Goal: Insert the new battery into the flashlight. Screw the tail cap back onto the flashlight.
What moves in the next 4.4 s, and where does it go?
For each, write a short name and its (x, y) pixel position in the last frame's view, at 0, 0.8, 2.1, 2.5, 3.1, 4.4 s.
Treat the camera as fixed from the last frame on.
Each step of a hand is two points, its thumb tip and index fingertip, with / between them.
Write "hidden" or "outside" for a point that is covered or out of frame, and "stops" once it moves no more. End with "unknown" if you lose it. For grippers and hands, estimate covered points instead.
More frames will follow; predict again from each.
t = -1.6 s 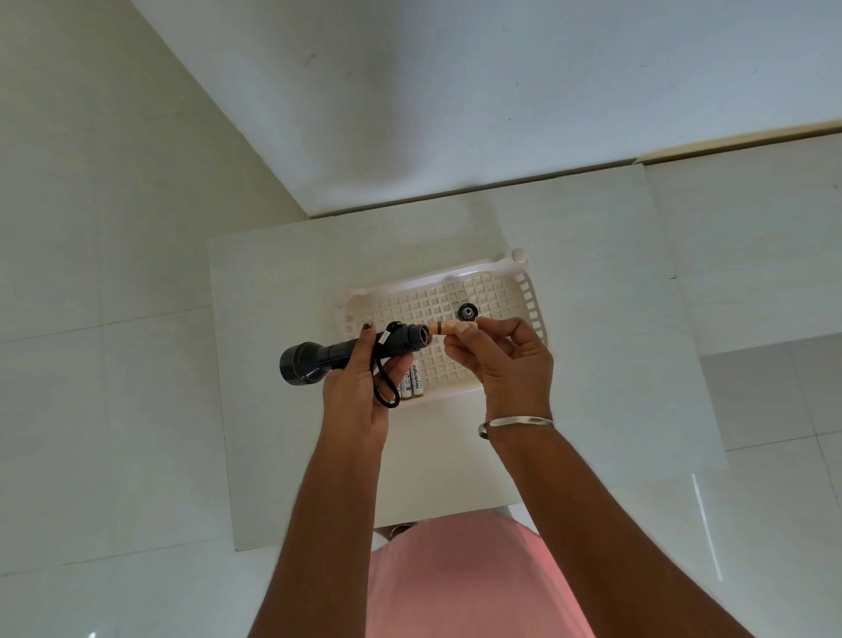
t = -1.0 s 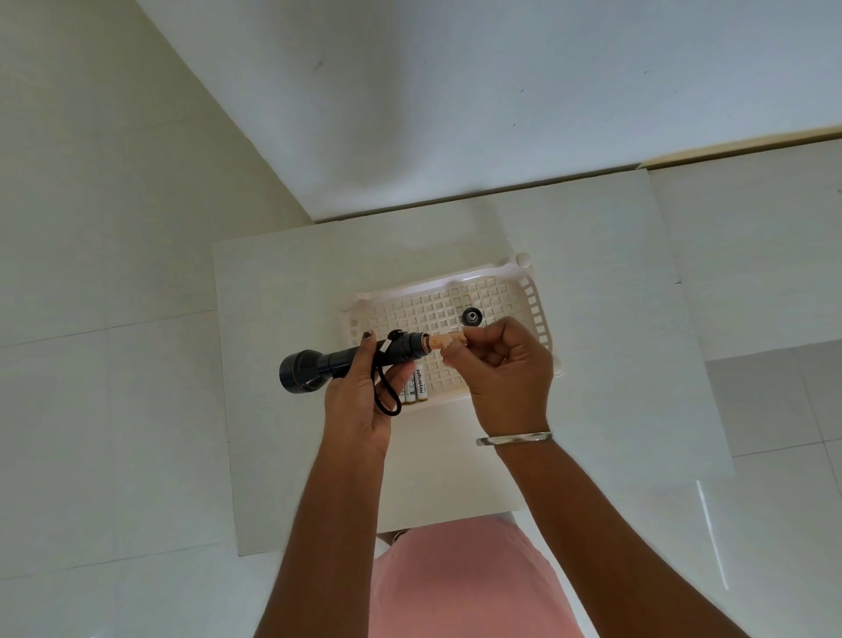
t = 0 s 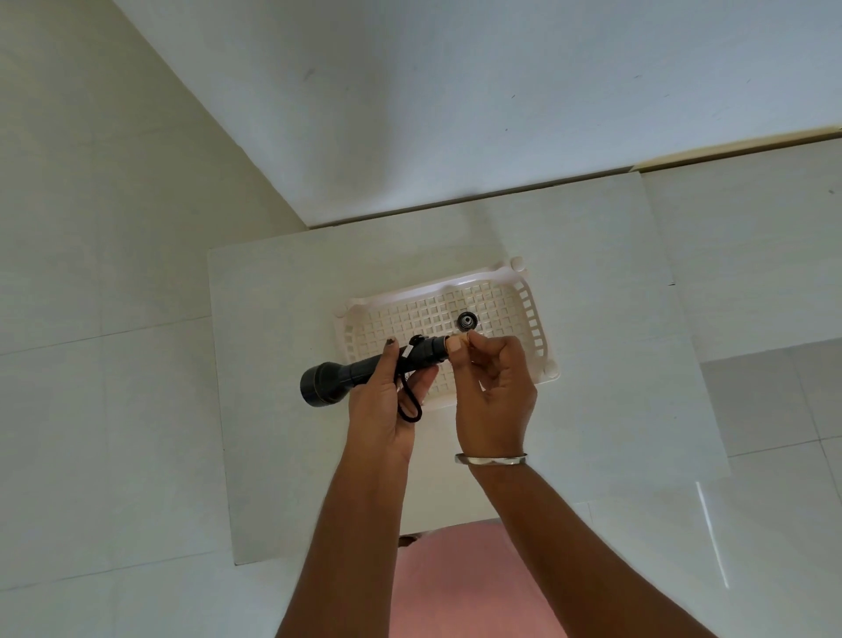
black flashlight: (372, 368) (358, 360) (349, 370) (348, 369) (352, 380) (339, 367)
orange battery: hidden (468, 343) (427, 334) (419, 332) (419, 347) hidden
black flashlight tail cap: (466, 321) (466, 321) (466, 321) (466, 321) (466, 321) (425, 332)
left hand: (399, 347)/(393, 348) (378, 339)/(381, 342) (368, 343)/(372, 350) (369, 344)/(372, 350) (375, 357)/(378, 361) (359, 345)/(360, 352)
right hand: (458, 344)/(467, 343) (471, 345)/(471, 328) (428, 347)/(438, 330) (428, 337)/(433, 313) (423, 346)/(432, 331) (423, 349)/(436, 324)

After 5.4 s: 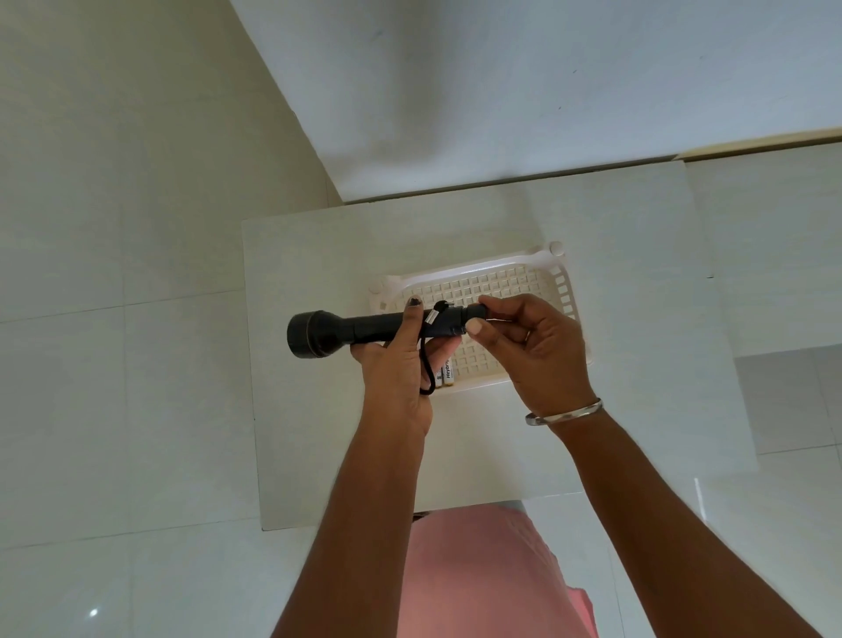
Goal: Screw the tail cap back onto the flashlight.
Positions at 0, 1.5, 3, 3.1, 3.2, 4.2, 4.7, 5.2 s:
black flashlight: (384, 328) (396, 305) (386, 319) (387, 315) (387, 306) (377, 307) (384, 304) (377, 320)
black flashlight tail cap: (476, 314) (481, 344) (471, 348) (473, 345) (471, 337) (474, 334) (480, 349) (480, 348)
left hand: (421, 304)/(380, 310) (437, 306)/(397, 294) (417, 278)/(417, 305) (415, 277)/(414, 303) (415, 280)/(412, 294) (413, 300)/(392, 298) (427, 308)/(406, 302) (413, 318)/(396, 314)
right hand: (473, 327)/(481, 308) (487, 334)/(482, 350) (464, 349)/(475, 329) (464, 351)/(478, 328) (457, 348)/(476, 321) (465, 353)/(478, 324) (483, 318)/(468, 363) (460, 334)/(461, 357)

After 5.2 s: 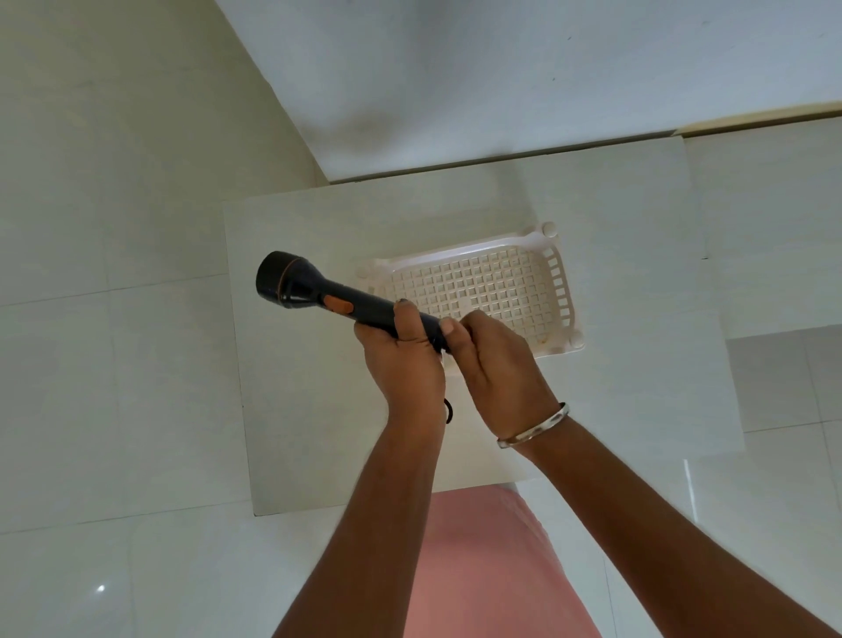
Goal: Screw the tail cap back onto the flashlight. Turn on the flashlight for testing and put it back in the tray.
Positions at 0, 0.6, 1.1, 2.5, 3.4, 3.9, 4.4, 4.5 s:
black flashlight: (362, 306) (364, 304) (375, 300) (367, 277) (373, 292) (412, 290) (473, 313) (482, 319)
black flashlight tail cap: (469, 334) (468, 332) (482, 352) (470, 337) (464, 348) (486, 371) (512, 402) (521, 407)
left hand: (399, 304)/(382, 299) (398, 299)/(380, 293) (429, 304)/(406, 298) (423, 287)/(405, 285) (412, 297)/(408, 293) (443, 304)/(437, 295) (500, 336)/(497, 317) (500, 333)/(503, 328)
right hand: (447, 320)/(449, 344) (450, 348)/(464, 324) (480, 318)/(484, 372) (475, 311)/(460, 366) (466, 314)/(450, 362) (483, 331)/(469, 382) (525, 343)/(500, 380) (535, 322)/(502, 335)

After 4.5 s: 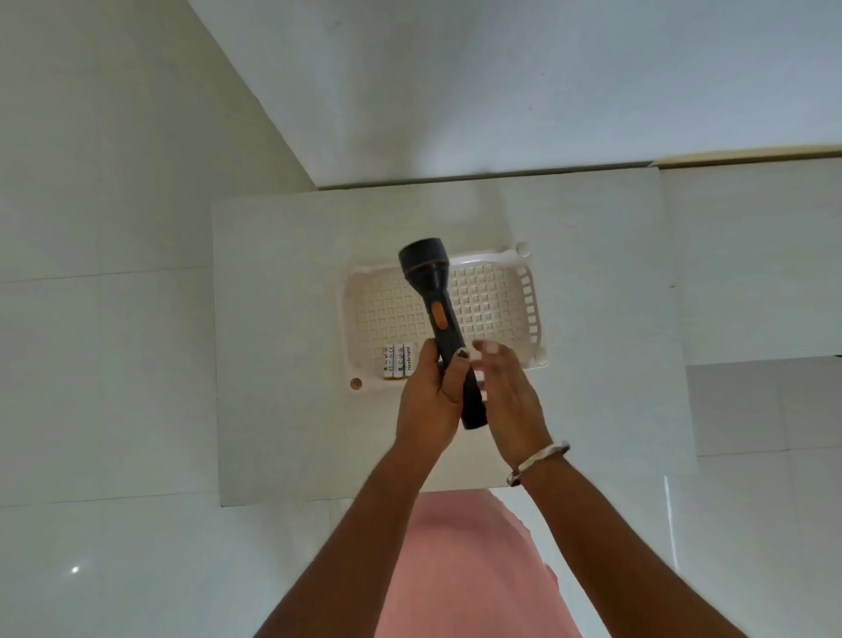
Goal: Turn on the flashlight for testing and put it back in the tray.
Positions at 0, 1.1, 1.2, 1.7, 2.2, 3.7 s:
black flashlight: (446, 333) (455, 428) (453, 442) (421, 496) (445, 482) (449, 332)
black flashlight tail cap: (475, 418) (463, 544) (452, 571) outside (450, 636) (453, 398)
left hand: (462, 347)/(465, 343) (404, 368)/(420, 382) (391, 357)/(420, 376) (377, 367)/(440, 393) (403, 349)/(455, 366) (383, 350)/(334, 333)
right hand: (490, 340)/(463, 349) (455, 388)/(431, 407) (452, 395)/(422, 422) (415, 444)/(376, 481) (448, 416)/(397, 457) (433, 327)/(447, 325)

